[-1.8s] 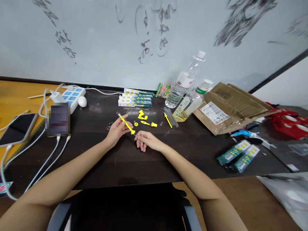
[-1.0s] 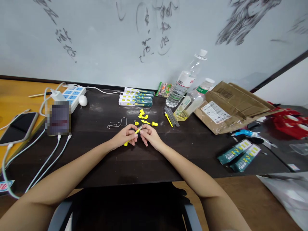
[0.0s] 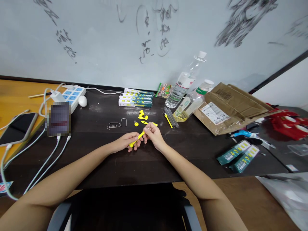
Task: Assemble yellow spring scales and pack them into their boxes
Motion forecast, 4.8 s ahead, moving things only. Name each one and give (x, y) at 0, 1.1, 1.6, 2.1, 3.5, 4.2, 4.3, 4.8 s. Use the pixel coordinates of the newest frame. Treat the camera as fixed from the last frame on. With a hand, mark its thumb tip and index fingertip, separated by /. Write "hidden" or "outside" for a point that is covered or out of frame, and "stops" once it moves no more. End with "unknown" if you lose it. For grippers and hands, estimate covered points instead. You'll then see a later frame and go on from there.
yellow plunger rod with spring and hook: (138, 138) (138, 134) (135, 139) (131, 137) stops
short yellow adjusting screw: (144, 123) (144, 123) (144, 123) (144, 123) (146, 130) (148, 132) stops
left hand: (141, 137)/(141, 141) (139, 135)/(139, 139) (139, 137)/(140, 136) stops
right hand: (144, 128)/(147, 129) (144, 128)/(145, 129) (140, 131)/(143, 133) (140, 132)/(144, 132) (146, 132)/(142, 130) (139, 133)/(141, 134) stops

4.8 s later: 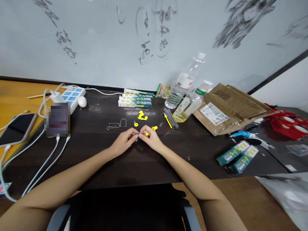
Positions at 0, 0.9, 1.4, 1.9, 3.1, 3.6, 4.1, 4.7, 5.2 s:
short yellow adjusting screw: (147, 135) (161, 142) (141, 123) (145, 134) (146, 135) (146, 135) (145, 136) (143, 141) (139, 137)
yellow end cap: (154, 128) (154, 128) (142, 115) (145, 117) stops
left hand: (138, 136)/(139, 136) (136, 134)/(138, 134) (135, 134)/(137, 134) (136, 136)/(136, 136) (136, 137)/(137, 138) (136, 137)/(137, 137) (136, 138)/(136, 139) (134, 141)/(135, 141) (132, 139)/(133, 140)
right hand: (139, 135)/(142, 136) (165, 141)/(162, 138) (140, 122)/(139, 122) (138, 135)/(140, 135) (139, 136)/(140, 136) (139, 136)/(140, 136) (138, 137)/(140, 137) (138, 141)/(139, 141) (138, 139)/(138, 139)

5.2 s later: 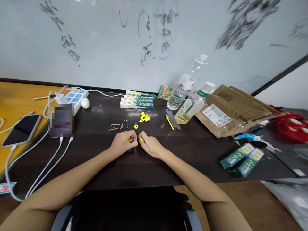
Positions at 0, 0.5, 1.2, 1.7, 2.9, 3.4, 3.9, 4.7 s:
yellow plunger rod with spring and hook: (130, 140) (132, 142) (131, 140) (125, 145) (128, 148) (130, 148) stops
short yellow adjusting screw: (141, 139) (139, 140) (143, 139) (141, 136) (143, 132) stops
clear plastic scale tube: (171, 119) (171, 119) (171, 119) (171, 119) (171, 119) (171, 119) (170, 116) (156, 114)
left hand: (134, 141)/(135, 141) (135, 141)/(133, 143) (138, 140)/(138, 140) (139, 134)/(139, 142) (141, 135)/(139, 140) stops
right hand: (140, 141)/(140, 141) (139, 141)/(140, 142) (140, 140)/(143, 141) (144, 136)/(142, 137) (142, 131)/(141, 135) (173, 119)/(174, 119) (172, 120)/(175, 119) (154, 123)/(152, 119)

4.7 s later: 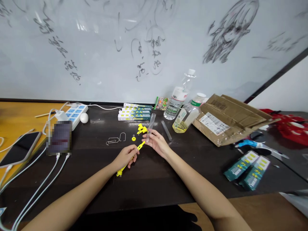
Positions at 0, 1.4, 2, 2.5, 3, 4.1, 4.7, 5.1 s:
yellow plunger rod with spring and hook: (128, 162) (136, 149) (138, 147) (146, 139) stops
short yellow adjusting screw: (141, 145) (147, 137) (153, 134) (161, 127) (161, 127) (163, 123) (163, 126) (163, 126)
clear plastic scale tube: (151, 127) (151, 134) (153, 134) (162, 128) (160, 128) (154, 133) (153, 135) (152, 136)
left hand: (139, 150)/(138, 155) (136, 147)/(136, 141) (135, 147)/(137, 142) (139, 152)/(137, 151) (137, 150)/(138, 154) (140, 149)/(138, 154) stops
right hand: (150, 135)/(149, 131) (145, 142)/(145, 138) (146, 142)/(147, 137) (154, 134)/(155, 130) (152, 136)/(153, 132) (148, 141)/(146, 136) (147, 142)/(145, 140) (147, 142)/(146, 134)

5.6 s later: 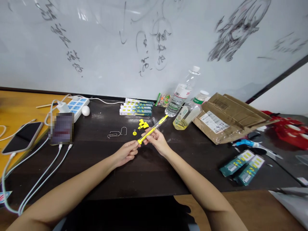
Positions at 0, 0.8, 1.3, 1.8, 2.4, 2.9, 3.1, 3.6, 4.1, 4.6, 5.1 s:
yellow plunger rod with spring and hook: (147, 135) (142, 139) (142, 141) (135, 133) (124, 127) (127, 129) (129, 129) (129, 130) (130, 130) (130, 132) (131, 136)
short yellow adjusting screw: (163, 120) (163, 130) (164, 143) (158, 133) (143, 120) (147, 126) (148, 127) (148, 128) (149, 128) (146, 131) (147, 132)
clear plastic scale tube: (154, 128) (150, 135) (151, 142) (144, 133) (131, 124) (135, 128) (136, 128) (136, 129) (137, 129) (136, 131) (139, 134)
left hand: (140, 142)/(138, 146) (138, 142)/(131, 148) (137, 142)/(132, 145) (129, 131)/(126, 138) (119, 126)/(118, 134) (122, 128)/(120, 135) (123, 128)/(120, 135) (125, 129)/(121, 136) (125, 129)/(122, 136) (126, 129)/(122, 136) (133, 139)/(133, 139)
right hand: (147, 137)/(147, 132) (141, 142)/(143, 137) (139, 144)/(143, 141) (141, 142)/(141, 134) (135, 131)/(133, 130) (156, 128)/(154, 127) (155, 128)/(153, 126) (154, 129)/(152, 128) (155, 129)/(152, 127) (152, 130)/(153, 131) (153, 130)/(153, 132)

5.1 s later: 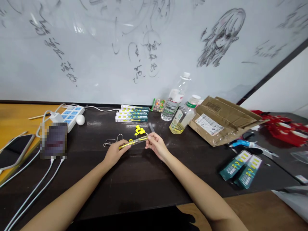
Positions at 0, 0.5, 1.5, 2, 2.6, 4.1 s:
yellow end cap: (142, 131) (142, 131) (155, 135) (153, 138) stops
right hand: (149, 137)/(149, 138) (150, 134)/(147, 131) (155, 135)/(155, 133) (152, 139)/(152, 136) stops

